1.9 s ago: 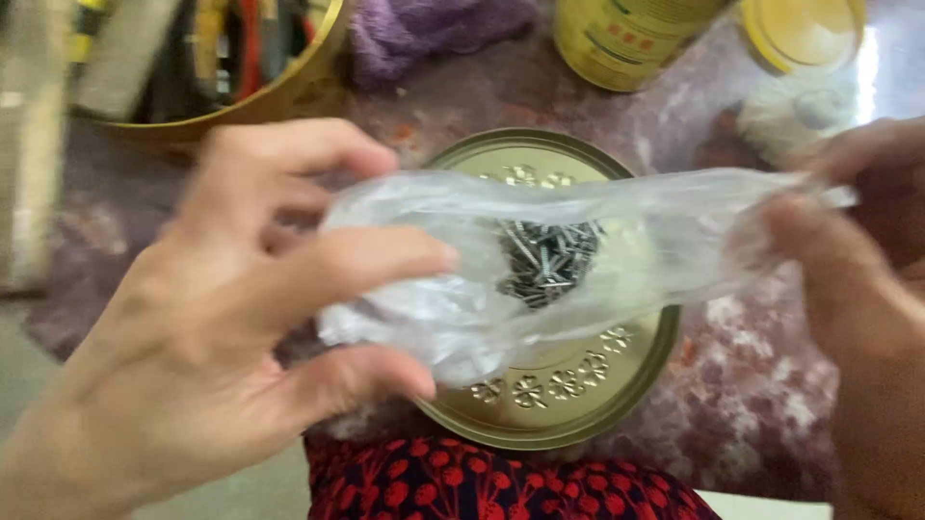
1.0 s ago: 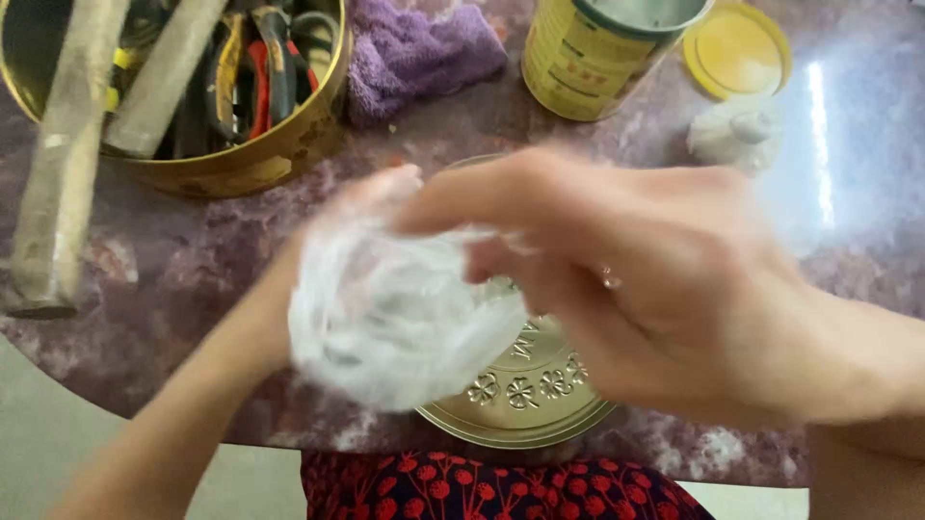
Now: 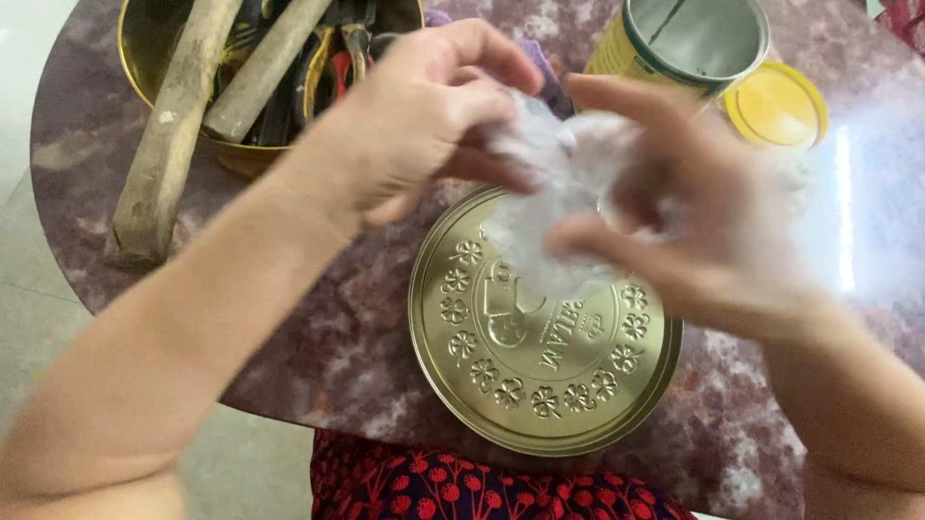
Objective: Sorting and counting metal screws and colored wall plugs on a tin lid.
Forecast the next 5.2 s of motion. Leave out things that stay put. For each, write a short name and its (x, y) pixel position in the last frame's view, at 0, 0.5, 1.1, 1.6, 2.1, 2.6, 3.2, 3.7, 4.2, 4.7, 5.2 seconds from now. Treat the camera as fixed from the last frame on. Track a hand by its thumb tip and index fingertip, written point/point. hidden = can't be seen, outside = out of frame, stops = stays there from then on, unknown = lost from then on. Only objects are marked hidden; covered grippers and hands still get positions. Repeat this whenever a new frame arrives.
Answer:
clear plastic bag of metal screws: (556, 195) (618, 165) (717, 145) outside outside (673, 224) (615, 203) (654, 210) (627, 218) (637, 240) (655, 253)
left hand: (512, 106)/(529, 94) (653, 168)/(654, 149) (705, 149)/(695, 121) outside unknown
right hand: (618, 178)/(614, 113) (696, 52)/(688, 22) outside outside outside (810, 92)/(819, 59) (774, 135)/(781, 106) (821, 123)/(844, 88) (826, 159)/(857, 106) (811, 223)/(852, 177) (829, 202)/(873, 179)

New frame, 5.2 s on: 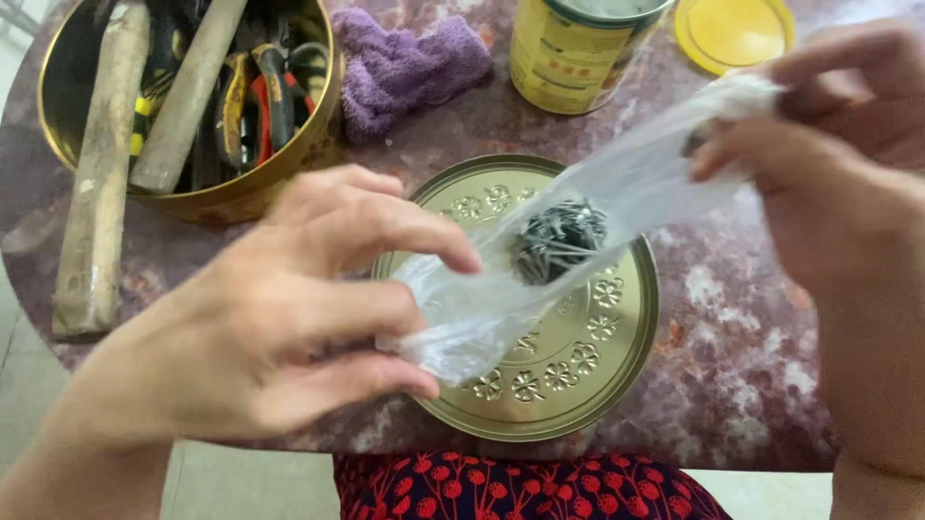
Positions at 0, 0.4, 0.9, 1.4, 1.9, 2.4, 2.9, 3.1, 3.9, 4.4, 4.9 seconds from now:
clear plastic bag of metal screws: (556, 238) (543, 237) (511, 290) (524, 231) (542, 305) (527, 249) (517, 250) (526, 249) (526, 248) (532, 243) (523, 239)
left hand: (420, 395)/(405, 353) (469, 187)/(497, 126) (521, 197)/(529, 203) (497, 169)/(508, 156) (529, 272)/(533, 204) (567, 141)/(566, 166) (561, 230)/(561, 196) (551, 222)/(552, 191) (530, 159)/(571, 77) (546, 180)/(533, 164) (520, 236)/(468, 230)
right hand: (748, 138)/(782, 104) (684, 127)/(708, 89) (562, 192)/(540, 148) (523, 299)/(497, 268) (560, 242)/(544, 219) (594, 173)/(585, 142) (577, 204)/(553, 129) (557, 209)/(520, 155) (552, 174)/(520, 180) (557, 169)/(559, 164) (571, 177)/(577, 171)

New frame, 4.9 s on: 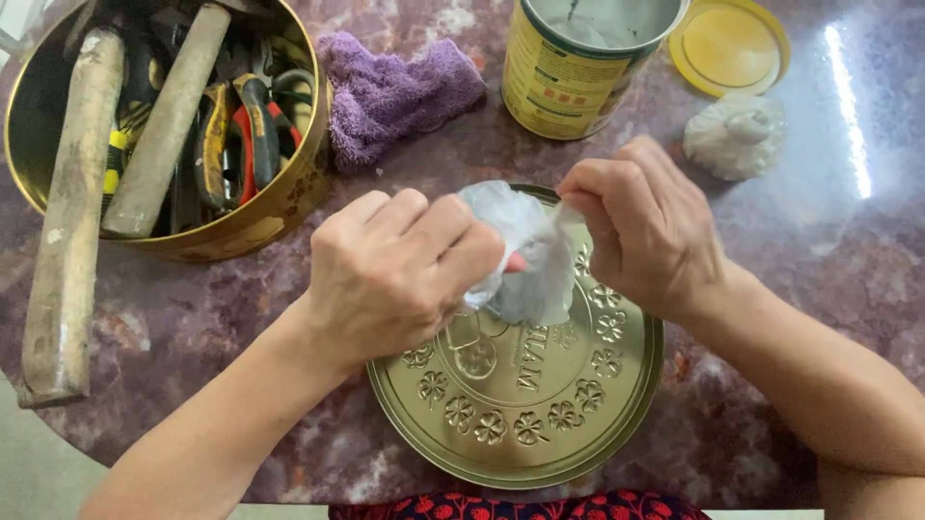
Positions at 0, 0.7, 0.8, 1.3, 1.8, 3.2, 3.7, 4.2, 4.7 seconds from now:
clear plastic bag of metal screws: (520, 260) (499, 259) (485, 246) outside outside outside stops
thin plastic wall plug bag: (734, 137) (734, 137) (734, 137) (734, 137) (734, 137) (560, 166) (524, 175) (534, 152) (460, 118)
open yellow can: (585, 61) (585, 61) (585, 61) (585, 61) (588, 55) outside stops
left hand: (518, 259)/(461, 250) (513, 300)/(481, 270) (476, 291)/(451, 251) (370, 203)/(399, 227) (405, 222)/(410, 228) (514, 132)/(519, 60) (481, 98)/(464, 60) (485, 114)/(467, 72) (429, 64)/(412, 55)
right hand: (570, 189)/(577, 184) (513, 264)/(491, 227) (538, 229)/(522, 203) outside (595, 10)/outside (559, 125)/(552, 92) (541, 91)/(512, 84) (550, 74)/(522, 67) (471, 145)/(481, 41)

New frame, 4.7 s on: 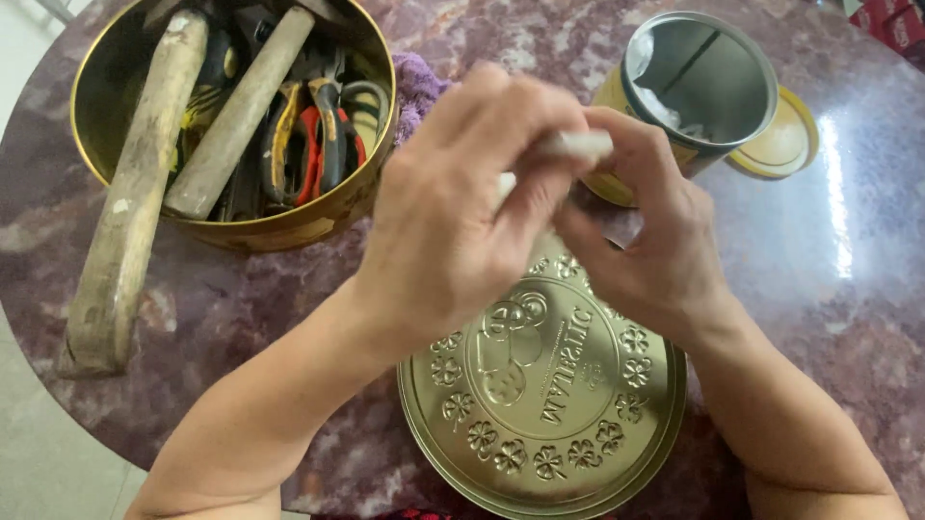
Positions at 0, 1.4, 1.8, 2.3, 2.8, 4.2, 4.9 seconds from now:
thin plastic wall plug bag: (556, 181) (519, 215) (564, 182) (529, 221) (543, 239) (536, 336) (562, 334)
left hand: (565, 140)/(557, 133) (483, 93)/(492, 105) (485, 113)/(523, 110) (496, 130)/(515, 85) (503, 144)/(500, 147) (470, 280)/(479, 259) (472, 291)/(488, 282)
right hand: (561, 205)/(592, 118) (569, 225)/(570, 198) (704, 110)/(684, 101) (623, 169)/(627, 142) (582, 235)/(589, 196) (617, 372)/(587, 308) (636, 287)/(640, 278)

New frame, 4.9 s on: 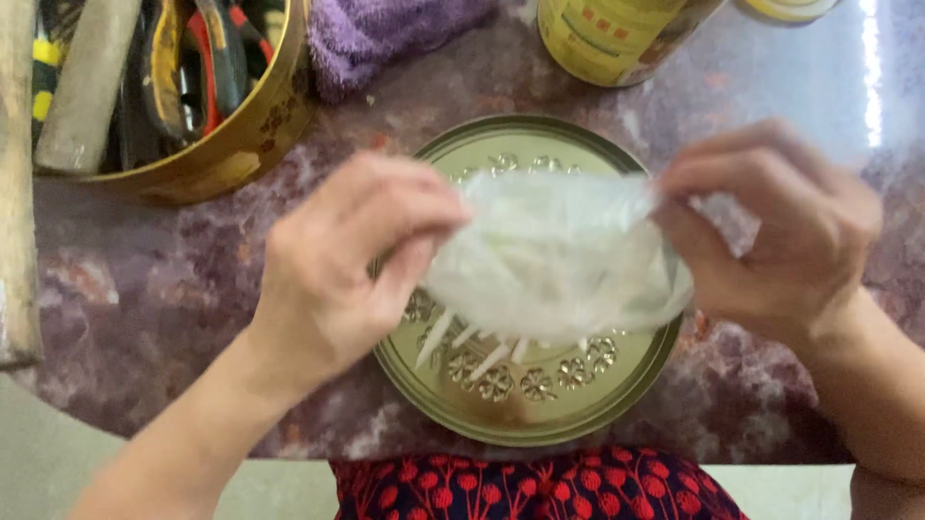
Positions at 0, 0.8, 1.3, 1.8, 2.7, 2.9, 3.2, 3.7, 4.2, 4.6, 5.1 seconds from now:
thin plastic wall plug bag: (556, 257) outside outside outside hidden hidden hidden hidden hidden hidden hidden
bunch of white wall plugs: (499, 344) (527, 272) stops
green wall plug: hidden (511, 253) (511, 253) (511, 253) (511, 253) (511, 253) (518, 249) (472, 195) (419, 134) (435, 173) (475, 206)
green wall plug: hidden (498, 267) (498, 267) (498, 267) (498, 267) (498, 267) (498, 267) (498, 267) (492, 245) (487, 225) (480, 197)
left hand: (440, 216)/(457, 204) outside outside outside (559, 1)/outside (463, 85)/(461, 73) (447, 178)/(451, 166) (458, 187)/(483, 134) (408, 145)/(425, 116) (407, 142)/(441, 137) (402, 131)/(495, 168)
right hand: (649, 195)/(656, 184) outside outside outside unknown

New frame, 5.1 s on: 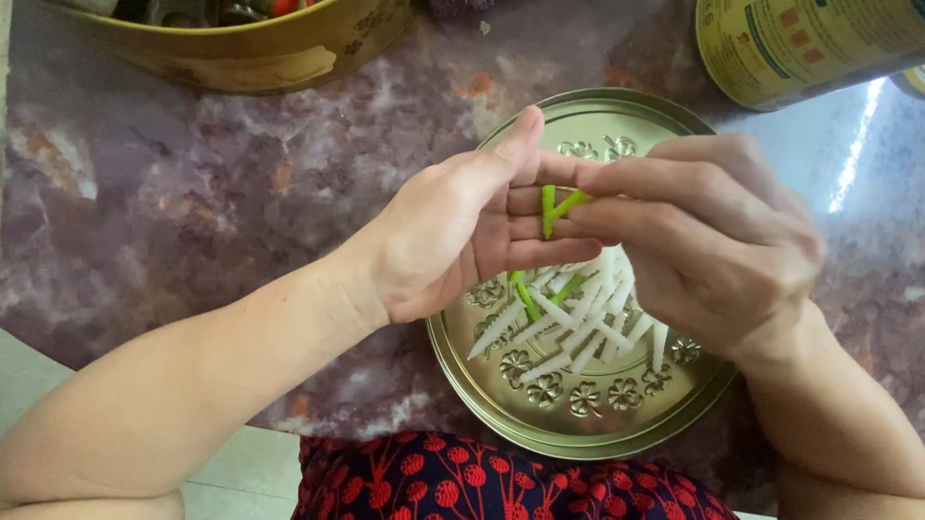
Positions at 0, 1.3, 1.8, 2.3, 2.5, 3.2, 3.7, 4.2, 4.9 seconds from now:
green wall plug: (548, 209) (486, 170) (482, 158) (501, 166) (535, 192) (473, 144) (512, 190) (467, 93) (470, 117)
green wall plug: (568, 205) (504, 155) (500, 142) (522, 163) (555, 191) (483, 132) (524, 191) (480, 90) (482, 115)
green wall plug: (567, 289) (567, 289) (567, 289) (579, 223) (585, 192) (487, 95) (537, 183) (487, 85) (496, 108)
green wall plug: (516, 276) (516, 276) (516, 276) (516, 276) (515, 266) (514, 231) (590, 193) (499, 86) (505, 113)
green wall plug: (528, 302) (528, 302) (528, 302) (528, 302) (528, 302) (528, 302) (528, 302) (528, 302) (542, 250)
left hand: (521, 110)/(603, 180) (495, 112)/(537, 109) (495, 105)/(533, 107) (502, 101)/(556, 131) (517, 99)/(594, 153) (481, 94)/(515, 66) (486, 90)/(565, 150) (493, 102)/(527, 68) (504, 122)/(531, 81)
right hand: (617, 190)/(596, 197) (585, 272)/(586, 253) (574, 290)/(575, 275) (576, 270)/(579, 244) (604, 196)/(600, 168) (545, 264)/(500, 241) (610, 187)/(595, 194) (575, 260)/(566, 248) (570, 264)/(569, 237)

